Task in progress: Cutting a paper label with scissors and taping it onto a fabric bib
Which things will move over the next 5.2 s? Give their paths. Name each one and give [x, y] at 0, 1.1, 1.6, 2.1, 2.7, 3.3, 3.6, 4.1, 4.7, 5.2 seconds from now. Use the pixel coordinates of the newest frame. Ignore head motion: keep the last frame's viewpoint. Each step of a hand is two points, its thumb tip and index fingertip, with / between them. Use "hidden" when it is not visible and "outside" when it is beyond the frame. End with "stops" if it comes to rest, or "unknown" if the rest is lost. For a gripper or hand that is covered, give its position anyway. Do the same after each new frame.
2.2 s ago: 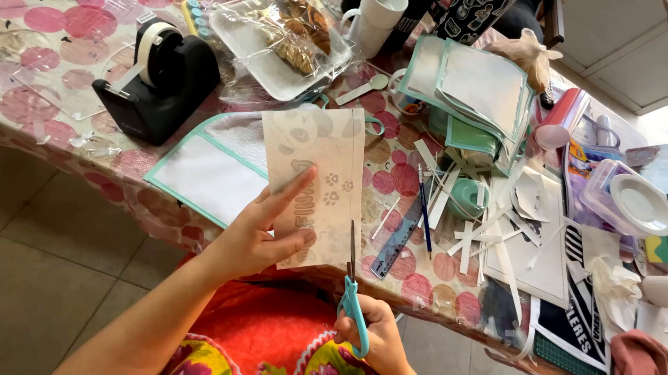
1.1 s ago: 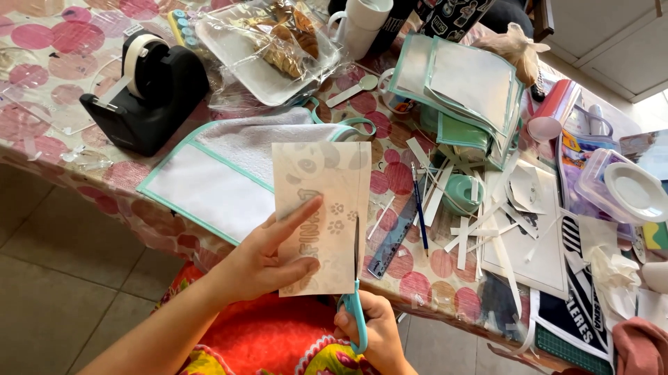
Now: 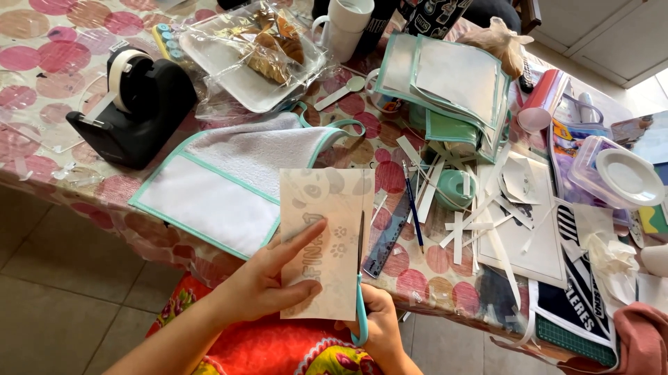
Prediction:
printed paper label: [325, 244] [335, 258] [339, 267] [342, 275] [297, 261] [305, 282] [324, 265] [445, 202] [329, 211] [299, 197]
turquoise-handled scissors: [359, 282] [368, 276] [372, 272] [377, 270] [509, 263] [510, 269] stops
white bib with mint trim: [230, 182] [230, 182] [230, 182] [230, 182] [230, 182] [230, 182] [230, 182] [277, 164] [301, 163] [301, 163]
left hand: [315, 284]/[322, 222] [324, 298]/[335, 235] [327, 307]/[342, 246] [329, 314]/[347, 253] [281, 299]/[308, 257] [245, 322]/[295, 314] [231, 291]/[259, 243] [309, 236]/[320, 197] [233, 202]/[237, 191] [249, 200]/[251, 187]
right hand: [335, 313]/[335, 308] [337, 302]/[338, 291] [343, 298]/[344, 293] [347, 294]/[346, 282] [502, 278]/[513, 287] [329, 294]/[349, 221] [377, 254]/[368, 247] [477, 224]/[490, 221] [368, 217]/[368, 209] [344, 211]/[345, 205]

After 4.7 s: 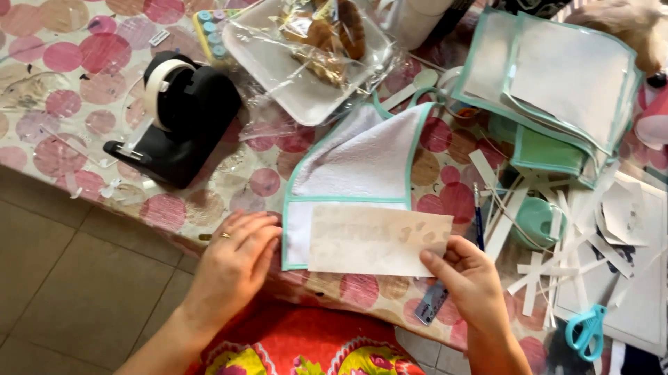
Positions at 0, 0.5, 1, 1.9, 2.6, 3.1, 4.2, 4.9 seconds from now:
printed paper label: [379, 241] [347, 228] stops
left hand: [275, 243]/[280, 230] [293, 239]/[295, 224] [287, 234]/[292, 220] [286, 233]/[293, 220] [290, 235]/[295, 221] [293, 235]/[296, 223] [296, 238]/[305, 222] [290, 230]/[299, 220]
right hand: [425, 257]/[426, 244] [396, 242]/[398, 232] [389, 242]/[391, 228] [391, 244]/[394, 228] [393, 245]/[396, 228] [393, 240]/[409, 213] [393, 240]/[416, 233] [396, 242]/[416, 236]

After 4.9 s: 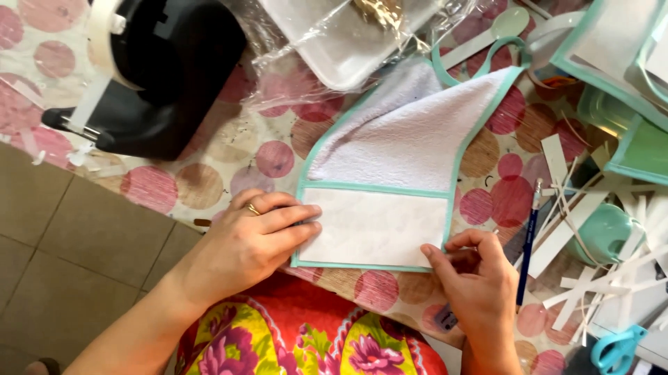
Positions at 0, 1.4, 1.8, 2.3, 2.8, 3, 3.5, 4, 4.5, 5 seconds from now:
left hand: [304, 238]/[317, 227] [341, 256]/[371, 238] [341, 255]/[372, 237] [346, 262]/[378, 246] [342, 259]/[378, 244] [344, 255]/[379, 244] [331, 257]/[369, 250] [336, 248]/[360, 250] [345, 249]/[364, 199] [357, 252]/[371, 196]
right hand: [429, 249]/[455, 248] [427, 248]/[450, 249] [427, 247]/[450, 250] [435, 251]/[453, 248] [426, 257]/[449, 249] [427, 259]/[443, 252] [406, 280]/[390, 262] [521, 272]/[535, 256] [515, 284]/[530, 268] [578, 319]/[583, 303]

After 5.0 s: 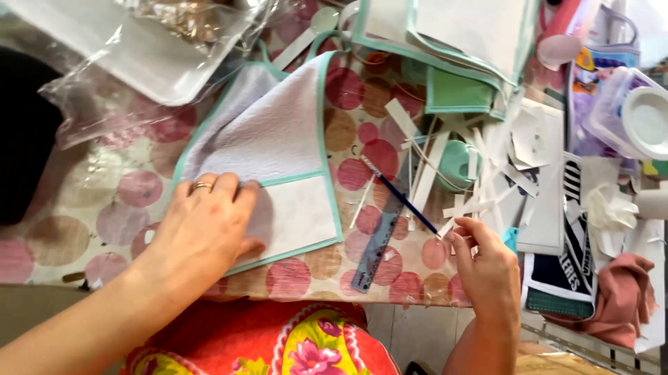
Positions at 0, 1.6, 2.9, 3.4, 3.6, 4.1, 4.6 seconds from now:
printed paper label: [269, 221] [222, 248] [297, 274] [233, 236] [207, 224] [211, 216] [215, 217]
turquoise-handled scissors: [511, 237] hidden [387, 254] [335, 277] [319, 295] [309, 302] [307, 302]
dark blue pencil: [402, 198] [398, 211] stops
left hand: [257, 249]/[249, 193] [226, 213]/[242, 147] outside/[208, 245] [247, 265]/[243, 224] [228, 263]/[207, 205] [239, 258]/[203, 190] [242, 263]/[205, 190]

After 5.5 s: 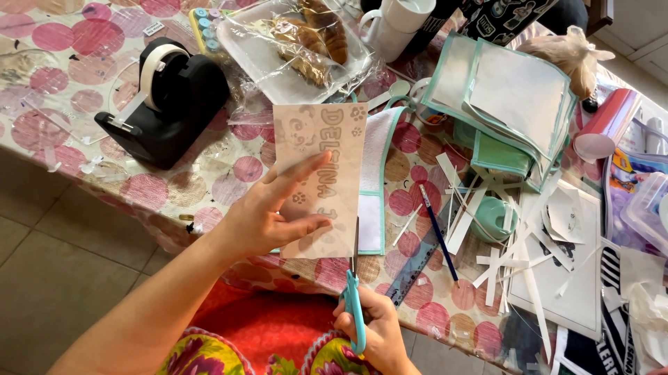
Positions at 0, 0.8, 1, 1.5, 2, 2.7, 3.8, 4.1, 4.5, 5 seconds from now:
printed paper label: [319, 180] [327, 192] [327, 193] [333, 205] [337, 214] [343, 230] [350, 254] [351, 257] [356, 264] [414, 265]
turquoise-handled scissors: [354, 284] [356, 282] [356, 282] [360, 284] [363, 282] [369, 278] [379, 272] [381, 271] [386, 268] [427, 277]
left hand: [323, 226]/[323, 159] [326, 234]/[332, 169] [325, 236]/[332, 170] [332, 246]/[337, 180] [336, 253]/[343, 188] [340, 268]/[349, 202] [347, 288]/[362, 224] [349, 292]/[364, 226] [352, 299]/[368, 232] [405, 300]/[431, 236]
right hand: [340, 313]/[336, 316] [336, 308]/[341, 319] [335, 305]/[347, 317] [338, 303]/[346, 315] [341, 300]/[348, 310] [346, 305]/[349, 306] [349, 289]/[351, 285] [352, 287]/[354, 284] [356, 285]/[360, 285] [405, 284]/[407, 284]

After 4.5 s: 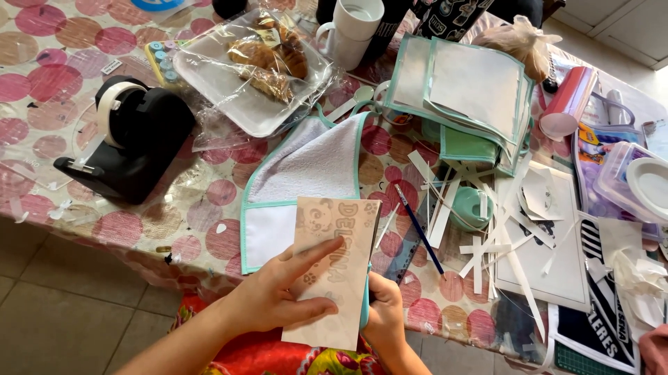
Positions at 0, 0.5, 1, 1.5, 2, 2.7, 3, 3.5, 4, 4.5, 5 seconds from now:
printed paper label: [330, 272] [385, 265] [442, 236] [375, 209] [332, 214] [326, 242] [300, 228] [303, 229] [301, 228] [297, 227] [296, 225]
turquoise-handled scissors: [368, 271] [409, 274] [480, 230] [476, 225] [446, 236] stops
left hand: [330, 308]/[338, 239] [381, 301]/[398, 235] [436, 268]/[457, 207] [389, 256]/[369, 192] [343, 282]/[333, 220] [219, 241]/[225, 231] [229, 239]/[238, 225] [250, 242]/[253, 224] [249, 239]/[250, 222] [251, 236]/[252, 222] [251, 236]/[256, 219]
right hand: [338, 292]/[343, 291] [386, 285]/[388, 284] [473, 256]/[474, 255] [479, 244]/[495, 238] [384, 249]/[389, 236] [370, 228]/[373, 218] [357, 227]/[360, 219] [357, 229]/[360, 220] [355, 228]/[359, 219] [349, 224]/[357, 214] [347, 224]/[356, 213]

